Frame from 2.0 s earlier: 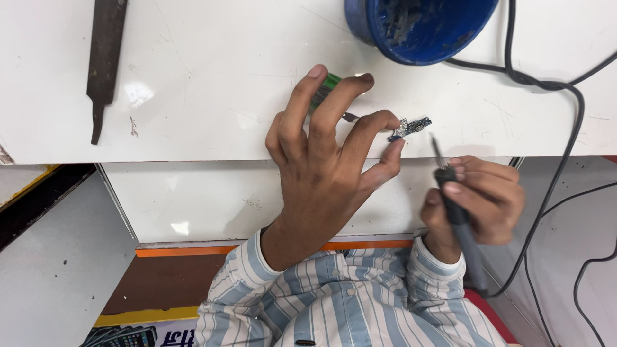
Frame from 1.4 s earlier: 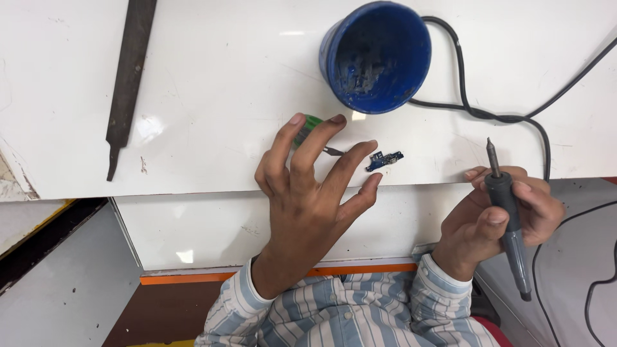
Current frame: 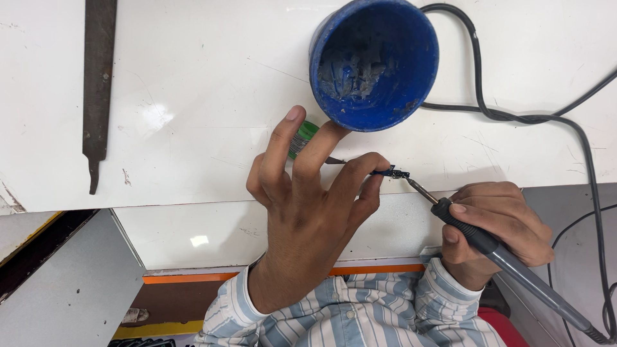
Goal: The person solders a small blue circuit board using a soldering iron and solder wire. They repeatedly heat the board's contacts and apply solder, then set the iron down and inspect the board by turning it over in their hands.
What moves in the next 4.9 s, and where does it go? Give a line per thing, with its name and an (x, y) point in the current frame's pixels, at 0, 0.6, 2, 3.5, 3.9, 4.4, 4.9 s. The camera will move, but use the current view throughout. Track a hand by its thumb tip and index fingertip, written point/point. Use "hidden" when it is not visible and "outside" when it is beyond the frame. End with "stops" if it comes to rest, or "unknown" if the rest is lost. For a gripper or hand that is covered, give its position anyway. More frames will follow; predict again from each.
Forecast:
grey soldering iron: (497, 253) (495, 251) (525, 276) (519, 256) (516, 256) (505, 254) (495, 250)
small pointed metal blade: (335, 161) (335, 161) (335, 161) (385, 197) (384, 194) stops
left hand: (381, 180)/(370, 167) (381, 180)/(371, 166) (341, 213)/(319, 191) (393, 219)/(406, 220) (389, 211)/(405, 215) (388, 210)/(403, 213) (386, 210)/(400, 208)
right hand: (442, 220)/(461, 206) (440, 220)/(459, 206) (489, 244)/(499, 221) (483, 229)/(495, 211) (479, 230)/(489, 212) (461, 223)/(474, 210) (451, 218)/(466, 207)

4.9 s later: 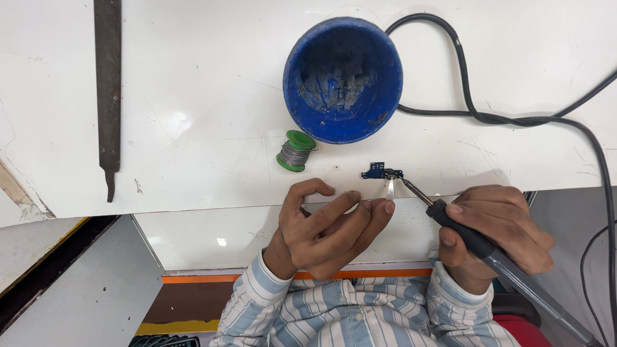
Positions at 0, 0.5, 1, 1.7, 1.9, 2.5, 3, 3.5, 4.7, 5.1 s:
grey soldering iron: (492, 255) (486, 250) (482, 251) (478, 249) (477, 249) (476, 250) (503, 256) (500, 200) (480, 196) (480, 197)
small pointed metal blade: (390, 192) (389, 189) (386, 190) (385, 189) (385, 188) (385, 188) (376, 193) (365, 202) (357, 197) (357, 197)
left hand: (378, 213)/(389, 212) (376, 211)/(389, 209) (373, 210)/(386, 210) (374, 209)/(384, 207) (373, 210)/(383, 206) (373, 209)/(383, 206) (364, 212)/(374, 210) (355, 225)/(363, 223) (348, 219)/(356, 217) (350, 219)/(356, 216)
right hand: (445, 221)/(462, 209) (436, 216)/(456, 205) (433, 217)/(452, 205) (427, 216)/(447, 206) (426, 217)/(445, 208) (426, 218)/(444, 210) (443, 217)/(466, 199) (423, 194)/(438, 177) (404, 186)/(421, 171) (405, 186)/(422, 174)

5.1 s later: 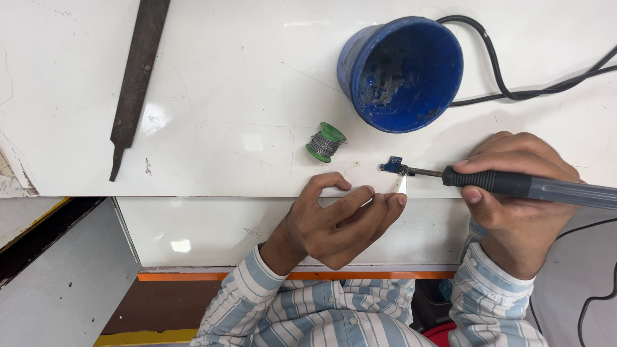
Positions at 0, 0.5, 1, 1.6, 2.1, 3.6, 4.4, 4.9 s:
grey soldering iron: (528, 186) (542, 193) (543, 193) (546, 193) (524, 238) (449, 259) (448, 259) (454, 260)
right hand: (456, 176)/(469, 167) (474, 180)/(485, 173) (470, 179)/(482, 171) (475, 180)/(486, 171) (470, 213)/(482, 197) (420, 221)/(432, 224) (418, 220)/(430, 224) (422, 223)/(438, 224)

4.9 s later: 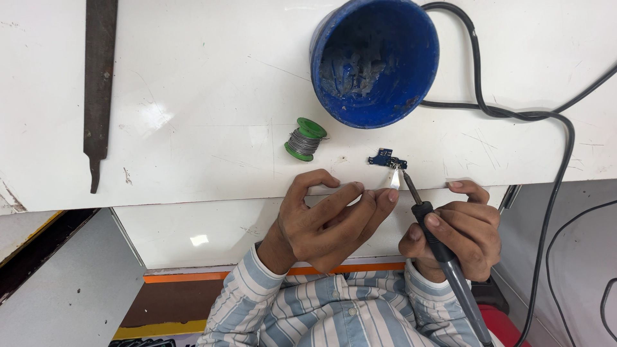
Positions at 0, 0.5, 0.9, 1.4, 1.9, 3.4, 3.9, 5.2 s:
small blue circuit board: (388, 159) (388, 159) (388, 159) (388, 159) (388, 159) (384, 176) (395, 178) (391, 174)
grey soldering iron: (448, 262) (452, 258) (449, 254) (445, 252) (447, 252) (477, 257) (486, 262) (490, 265)
small pointed metal blade: (395, 181) (395, 181) (400, 177) (399, 175) (401, 175) (381, 186) (383, 195) (409, 189)
left hand: (378, 205)/(389, 201) (381, 206)/(391, 202) (390, 207)/(399, 197) (388, 202)/(399, 195) (385, 201)/(398, 196) (377, 207)/(382, 199) (380, 215)/(383, 205) (398, 206)/(404, 198)
right hand: (414, 222)/(431, 223) (420, 216)/(437, 216) (419, 214)/(438, 214) (417, 214)/(433, 214) (420, 215)/(439, 212) (461, 226)/(475, 211) (468, 233)/(482, 216) (470, 238)/(483, 220)

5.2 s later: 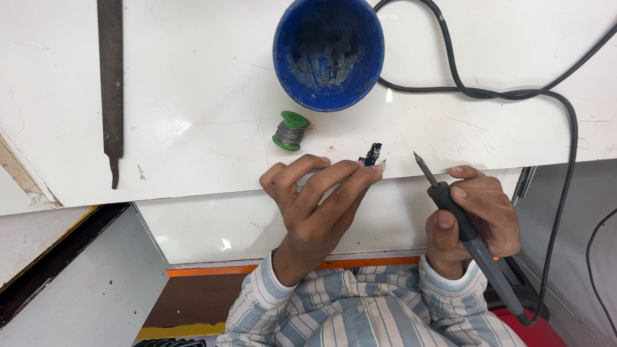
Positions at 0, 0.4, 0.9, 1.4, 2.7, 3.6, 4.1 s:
small blue circuit board: (372, 155) (369, 155) (370, 154) (362, 149) stops
grey soldering iron: (470, 239) (469, 237) (457, 237) (467, 214) (468, 208) (469, 212) (467, 218)
small pointed metal blade: (382, 166) (369, 164) (370, 161) hidden hidden hidden hidden
left hand: (375, 184)/(374, 173) (363, 179)/(363, 172) (365, 182)/(363, 169) (363, 182)/(358, 165) (359, 185)/(356, 168) stops
right hand: (448, 212)/(464, 194) (446, 212)/(461, 195) (430, 206)/(447, 192) (415, 176)/(429, 171) (413, 178)/(433, 168) (416, 180)/(433, 174) (412, 183)/(428, 178)

